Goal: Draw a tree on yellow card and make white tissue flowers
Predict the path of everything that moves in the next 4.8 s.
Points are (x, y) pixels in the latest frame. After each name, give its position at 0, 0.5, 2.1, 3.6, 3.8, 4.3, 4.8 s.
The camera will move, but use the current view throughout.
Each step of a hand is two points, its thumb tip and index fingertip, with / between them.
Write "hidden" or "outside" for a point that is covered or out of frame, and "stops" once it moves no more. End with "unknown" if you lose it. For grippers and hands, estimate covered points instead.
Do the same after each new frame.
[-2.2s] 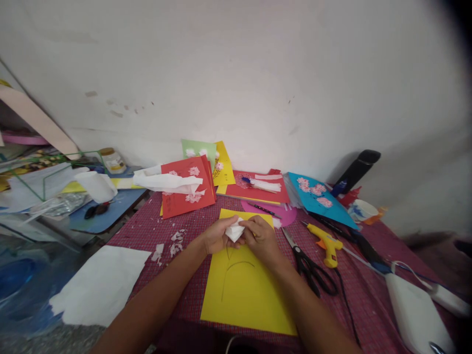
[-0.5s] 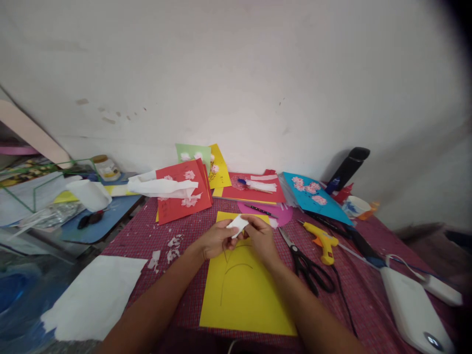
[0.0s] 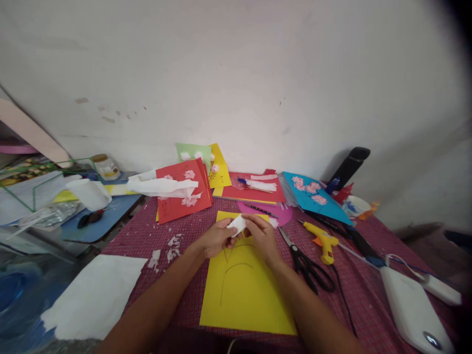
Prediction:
small folded white tissue piece: (237, 225) (239, 227) (235, 219) (230, 220) (231, 220) (235, 225) (243, 238)
black-handled scissors: (301, 259) (301, 259) (311, 269) (267, 278) (265, 276) (268, 276) (270, 279)
left hand: (241, 229)/(241, 227) (241, 232)/(242, 229) (234, 221)/(237, 223) (228, 217)/(234, 225) (228, 218)/(235, 226) (232, 222)/(238, 230) (241, 237)/(244, 238)
right hand: (248, 222)/(242, 217) (247, 219)/(243, 226) (311, 277)/(308, 269) (289, 304)/(258, 275) (281, 297)/(258, 274) (285, 293)/(262, 276) (290, 306)/(266, 282)

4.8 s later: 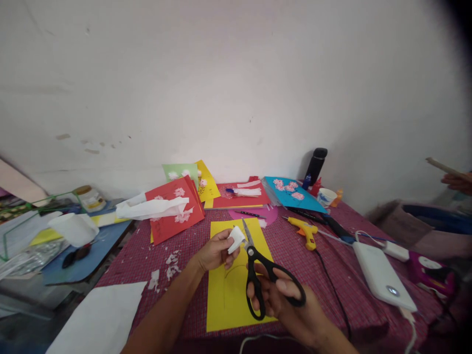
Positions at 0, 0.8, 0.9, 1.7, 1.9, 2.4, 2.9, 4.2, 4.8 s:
left hand: (233, 239)/(236, 240) (234, 242)/(237, 243) (234, 243)/(237, 243) (236, 247)/(238, 246) (236, 246)/(238, 247) (236, 246)/(238, 247) (236, 246)/(238, 248) (237, 249)/(239, 250) (239, 245)/(244, 232)
right hand: (277, 283)/(257, 270) (272, 291)/(258, 275) (271, 291)/(258, 277) (268, 293)/(254, 276) (268, 289)/(256, 277) (265, 290)/(253, 284) (266, 284)/(253, 273) (264, 283)/(255, 285) (261, 277)/(256, 275)

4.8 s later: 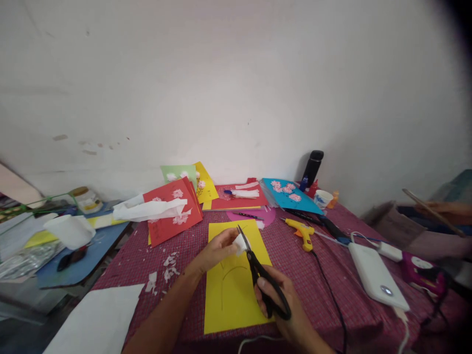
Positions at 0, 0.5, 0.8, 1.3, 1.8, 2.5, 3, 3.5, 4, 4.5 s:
small folded white tissue piece: (240, 243) (243, 245) (241, 247) (238, 250) (234, 252) (233, 252) (233, 250) (235, 247) (238, 242) (237, 242)
black-handled scissors: (257, 269) (253, 272) (254, 272) (253, 266) (251, 266) (251, 262) (252, 260) stops
left hand: (237, 247)/(242, 233) (237, 243)/(238, 239) (238, 244)/(236, 245) (240, 243)/(240, 244) (238, 241)/(236, 242) (238, 240)/(236, 243) (236, 238)/(237, 243) (233, 236)/(234, 236) (241, 252)/(241, 236) (239, 251)/(241, 235)
right hand: (258, 279)/(254, 277) (252, 281)/(250, 274) (253, 282)/(251, 274) (256, 271)/(252, 273) (252, 271)/(251, 276) (259, 261)/(251, 267) (261, 256)/(250, 264) (264, 254)/(255, 263) (260, 254)/(252, 262) (259, 256)/(250, 262)

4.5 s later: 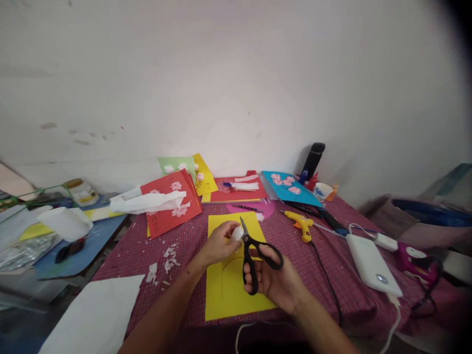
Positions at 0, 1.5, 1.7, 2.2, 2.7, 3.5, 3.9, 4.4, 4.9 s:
small folded white tissue piece: (237, 233) (237, 232) (237, 232) (236, 231) (237, 230) (234, 243) stops
left hand: (239, 242)/(241, 227) (236, 240)/(241, 224) (235, 241)/(241, 224) (232, 239)/(240, 225) (236, 232)/(238, 223) (240, 234)/(235, 234) (240, 235)/(236, 235) (240, 234)/(239, 238) (242, 236)/(239, 241)
right hand: (260, 246)/(251, 253) (257, 246)/(248, 253) (258, 246)/(248, 253) (256, 247)/(247, 253) (254, 252)/(247, 255) (256, 259)/(251, 263) (255, 261)/(251, 265) stops

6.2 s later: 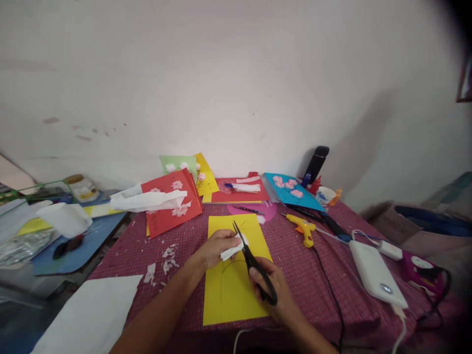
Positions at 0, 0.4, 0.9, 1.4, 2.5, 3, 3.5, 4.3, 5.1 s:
small folded white tissue piece: (232, 249) (233, 248) (232, 250) (235, 248) (235, 247) (234, 246) (229, 235) (224, 231) (228, 232)
black-handled scissors: (251, 262) (251, 260) (251, 260) (252, 256) (253, 258) (253, 259) (279, 242) (286, 247) (286, 247)
left hand: (242, 240)/(240, 244) (242, 240)/(241, 243) (242, 241)/(241, 244) (242, 238)/(241, 241) (241, 240)/(235, 243) (240, 241)/(237, 242) (232, 226)/(231, 229) (225, 221)/(228, 223) (229, 223)/(232, 224)
right hand: (250, 267)/(247, 268) (250, 267)/(247, 265) (250, 265)/(247, 267) (251, 260)/(250, 264) (254, 264)/(250, 265) (255, 264)/(251, 266) (287, 255)/(285, 245) (234, 230)/(231, 227) (236, 224)/(233, 228)

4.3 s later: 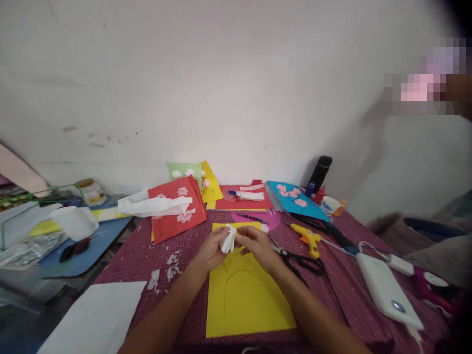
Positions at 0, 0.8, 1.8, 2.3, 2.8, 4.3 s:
small folded white tissue piece: (229, 239) (232, 240) (238, 236) stops
left hand: (230, 228)/(232, 230) (234, 230)/(236, 232) (237, 232)/(237, 235) (245, 246)/(243, 250) (237, 233)/(236, 236) (237, 234)/(235, 235)
right hand: (239, 237)/(235, 234) (241, 232)/(237, 235) (245, 230)/(244, 233) (247, 229)/(242, 227) (247, 230)/(243, 227) (247, 226)/(245, 229)

